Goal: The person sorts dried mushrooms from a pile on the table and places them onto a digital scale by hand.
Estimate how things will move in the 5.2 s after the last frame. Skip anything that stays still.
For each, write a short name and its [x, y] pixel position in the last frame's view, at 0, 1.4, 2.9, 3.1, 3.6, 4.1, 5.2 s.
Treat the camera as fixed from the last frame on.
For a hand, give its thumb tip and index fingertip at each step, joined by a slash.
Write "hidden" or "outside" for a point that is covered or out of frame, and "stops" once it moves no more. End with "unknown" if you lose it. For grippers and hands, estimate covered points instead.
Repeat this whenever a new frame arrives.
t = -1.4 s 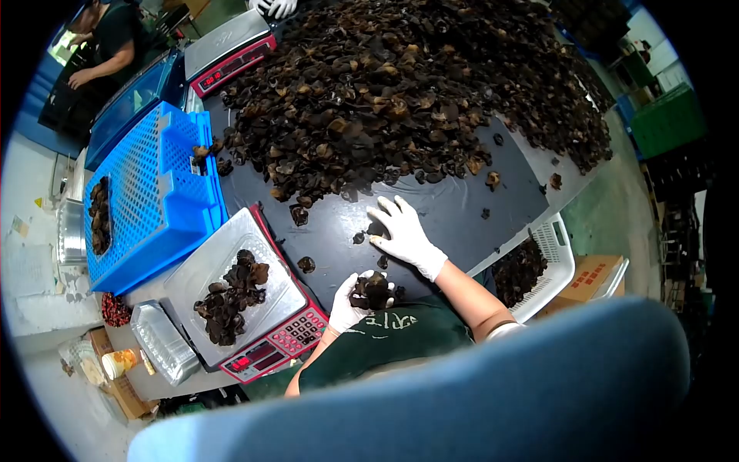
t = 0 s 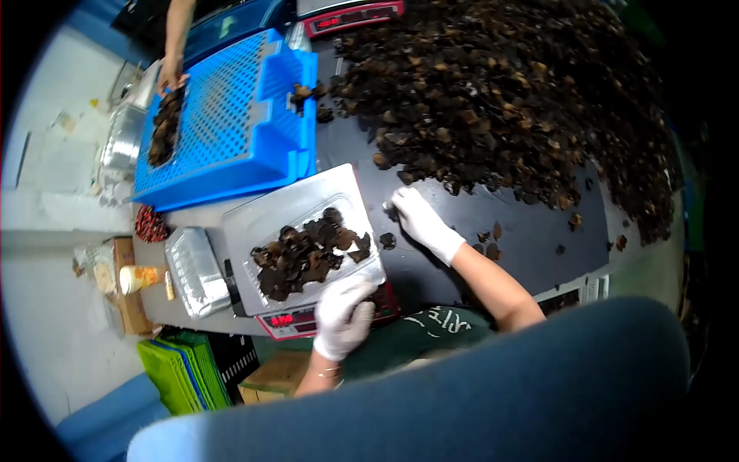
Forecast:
left hand: [368, 300]/[371, 287] [393, 303]/[396, 293] [453, 265]/[471, 272] [453, 287]/[455, 289] [464, 301]/[467, 298] [355, 255]/[347, 236] [259, 294]/[246, 281]
right hand: [398, 213]/[389, 208] [404, 256]/[394, 243] [473, 283]/[469, 264] [471, 253]/[468, 239] [457, 196]/[456, 195] [397, 209]/[394, 201] [380, 233]/[377, 214]

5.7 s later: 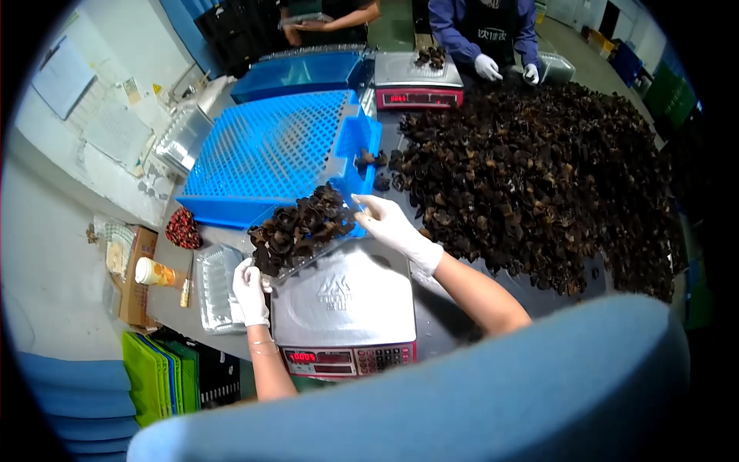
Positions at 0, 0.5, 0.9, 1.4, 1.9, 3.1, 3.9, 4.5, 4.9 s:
clear plastic tray: [303, 233] [270, 146] stops
clear plastic tray: [219, 289] [219, 289] [221, 283] [210, 270] [340, 290] [363, 297] stops
left hand: [254, 266]/[251, 259] [234, 226]/[225, 218] [225, 286]/[225, 291] [233, 283]/[233, 282] [327, 331]/[326, 319] [456, 379]/[474, 355] [516, 307]/[519, 284] [495, 256]/[491, 235] [491, 305]/[495, 282]
right hand: [358, 217]/[355, 197] [399, 233]/[395, 226] [504, 286]/[502, 279] [447, 327]/[452, 317] [550, 359]/[551, 358] [487, 353]/[504, 331] [577, 342]/[590, 333] [496, 287]/[506, 270] [558, 264]/[567, 259]

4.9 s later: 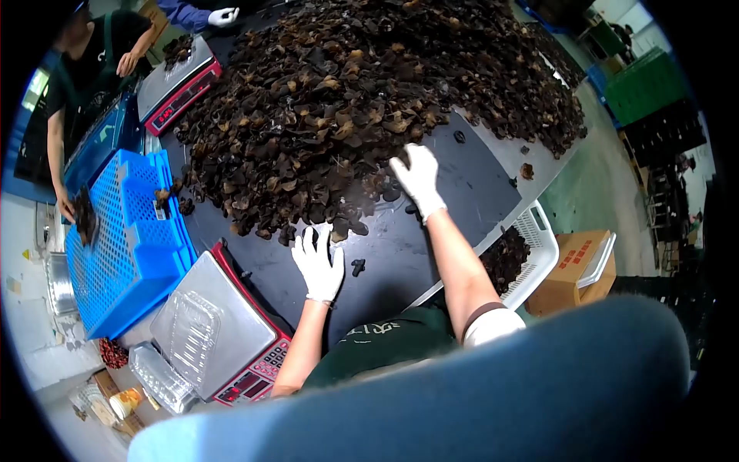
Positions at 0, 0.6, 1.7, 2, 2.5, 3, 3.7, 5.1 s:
handful of dark mushrooms: hidden [357, 254] [357, 263] [357, 263] [348, 277] [347, 289] [346, 280] [176, 355]
left hand: [340, 250]/[327, 227] [341, 310]/[337, 298] [329, 350]/[327, 331] [346, 332]/[350, 318] [326, 241]/[315, 217] [336, 318]/[327, 295] [354, 292]/[327, 262] [173, 376]/[160, 369]
right hand: [393, 160]/[404, 147] [389, 253]/[387, 228] [427, 261]/[426, 252] [441, 257]/[445, 236] [358, 278]/[353, 262] [379, 303]/[369, 285] [360, 300]/[343, 263] [259, 302]/[239, 284]

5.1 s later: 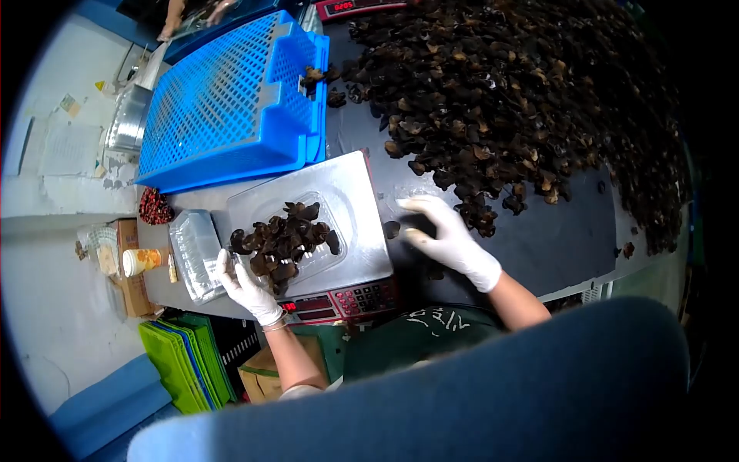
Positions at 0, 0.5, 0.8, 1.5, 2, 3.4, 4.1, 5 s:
clear plastic tray: [283, 240] [283, 240] [283, 240] [283, 240] [283, 240] [283, 240] [339, 234] [325, 240]
handful of dark mushrooms: [282, 243] [282, 243] [282, 243] [282, 243] [282, 243] [282, 243] [339, 236] [322, 240]
small bunch of dark mushrooms: hidden hidden hidden [498, 197] [459, 194] [382, 219] hidden [372, 216]
left hand: [236, 265]/[223, 250] [358, 291]/[356, 270] [443, 292]/[458, 258] [454, 257]/[457, 252] [470, 273]/[471, 267] [259, 260]/[240, 238] [332, 258]/[312, 207] [249, 277]/[229, 259]
right hand: [410, 234]/[402, 205] [453, 231]/[467, 203] [459, 227]/[462, 217] [486, 225]/[488, 219] [454, 200]/[462, 181] [377, 245]/[356, 203] [360, 258]/[347, 199] [440, 229]/[439, 222]

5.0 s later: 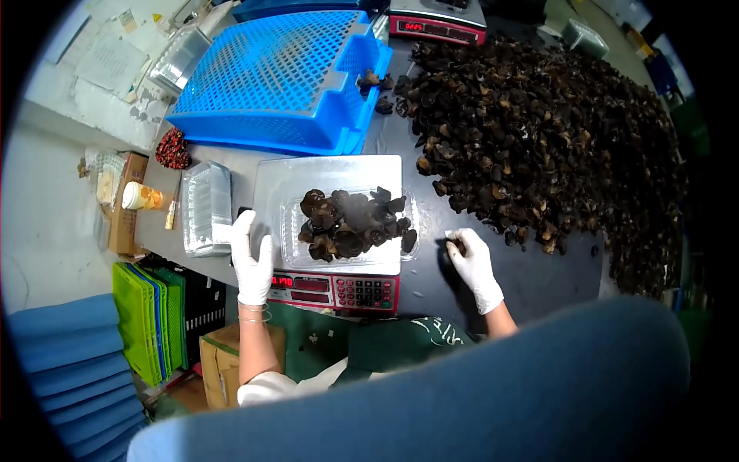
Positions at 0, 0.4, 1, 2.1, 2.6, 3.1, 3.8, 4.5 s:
clear plastic tray: [349, 224] [346, 225] [323, 171] outside stops
clear plastic tray: [208, 209] [208, 209] [208, 209] [206, 207] [197, 194] [334, 221] [357, 220] [357, 220]
handful of dark mushrooms: [346, 223] [346, 225] [321, 166] [258, 45] stops
brown mushroom piece: hidden hidden hidden [406, 238] [406, 238] [399, 231] [352, 225] [342, 224]
left hand: [265, 237]/[252, 213] [285, 241]/[273, 217] [261, 193]/[255, 180] [216, 208]/[212, 211] [193, 204]/[194, 207] [326, 261]/[327, 253] [357, 254]/[360, 240] [484, 174]/[467, 153]
right hand: [449, 246]/[450, 238] [409, 234]/[413, 203] [391, 169]/[388, 143] [465, 200]/[456, 192] [497, 233]/[491, 224] [407, 235]/[404, 223] [468, 260]/[467, 253] [539, 225]/[555, 221]

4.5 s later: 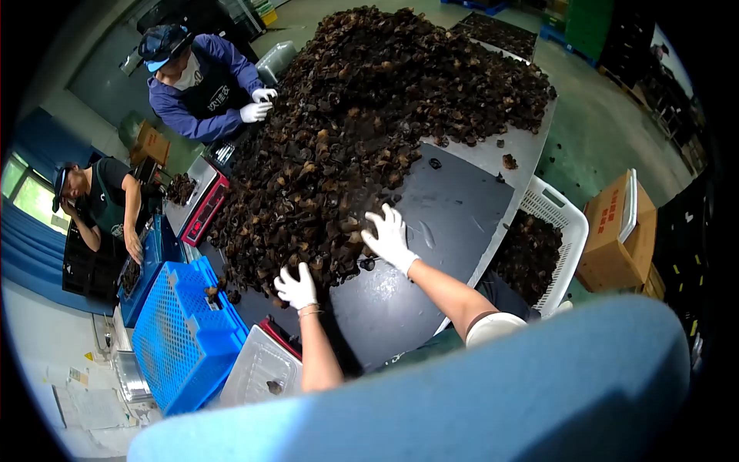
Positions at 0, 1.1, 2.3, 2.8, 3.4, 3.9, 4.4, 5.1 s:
loose bunch of dark mushrooms: [341, 248] [365, 301] [388, 308] [388, 308] [360, 324] [372, 320] [369, 313] [362, 324]
left hand: [301, 265]/[283, 267] [372, 331]/[361, 321] [347, 272]/[345, 266] [352, 298]/[340, 285] [351, 345]/[335, 332] [342, 306]/[327, 293] [368, 344]/[351, 325] [383, 364]/[341, 342]
right hand: [364, 233]/[370, 213] [391, 315]/[378, 295] [419, 285]/[415, 281] [419, 285]/[415, 281] [375, 316]/[361, 299] [421, 313]/[410, 290] [416, 324]/[406, 295] [357, 297]/[351, 289]

